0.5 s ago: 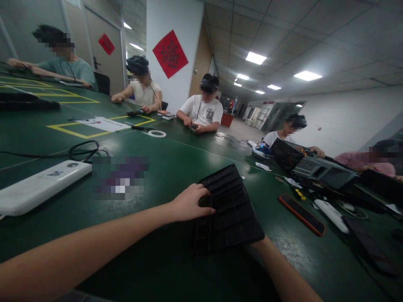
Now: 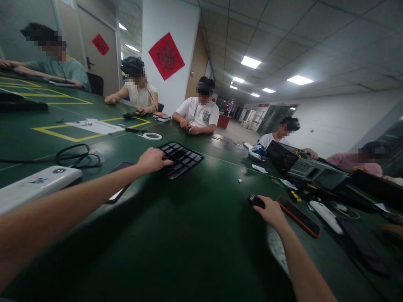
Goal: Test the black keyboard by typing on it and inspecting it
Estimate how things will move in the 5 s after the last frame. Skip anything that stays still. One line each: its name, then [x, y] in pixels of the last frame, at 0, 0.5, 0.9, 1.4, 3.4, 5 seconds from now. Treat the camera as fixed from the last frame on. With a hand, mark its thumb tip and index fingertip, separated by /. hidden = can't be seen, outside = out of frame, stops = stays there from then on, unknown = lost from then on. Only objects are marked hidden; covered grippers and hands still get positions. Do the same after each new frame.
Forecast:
black keyboard with grid pattern: [178, 159] [147, 153] [208, 173] [227, 215] [227, 215] [225, 208]
small black mouse: [256, 201] [262, 205] [231, 200] hidden hidden hidden
left hand: [173, 163]/[162, 164] [151, 155]/[141, 154] [199, 174]/[195, 173] [212, 215]/[209, 203] [207, 216]/[212, 217] [210, 207]/[204, 198]
right hand: [255, 205]/[256, 197] [261, 207]/[264, 200] [230, 208]/[229, 193] [226, 212]/[218, 208] [227, 215]/[223, 211] [232, 212]/[228, 202]

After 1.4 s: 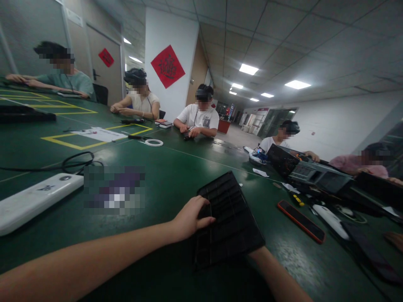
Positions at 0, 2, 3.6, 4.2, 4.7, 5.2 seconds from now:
black keyboard with grid pattern: [227, 221] [227, 220] [225, 213] [160, 161] [159, 162] [172, 168]
left hand: [212, 220]/[209, 208] [208, 221]/[213, 222] [210, 213]/[204, 203] [167, 163]/[156, 159] [166, 162]/[155, 158] [176, 169]/[170, 168]
right hand: [226, 217]/[219, 213] [228, 220]/[223, 216] [233, 217]/[228, 207] [258, 205]/[266, 200] [262, 203]/[270, 201] [255, 207]/[259, 202]

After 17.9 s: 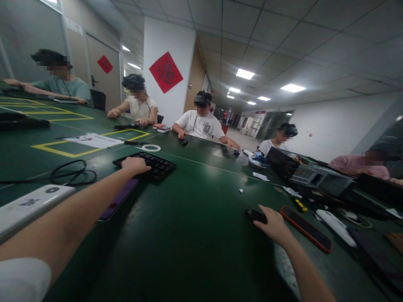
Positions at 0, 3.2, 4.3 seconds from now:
black keyboard with grid pattern: [147, 166] [231, 223] [218, 197]
left hand: [153, 167]/[143, 168] [212, 218]/[215, 220] [205, 199]/[199, 195]
right hand: [257, 220]/[259, 206] [229, 228]/[222, 215] [240, 223]/[236, 208]

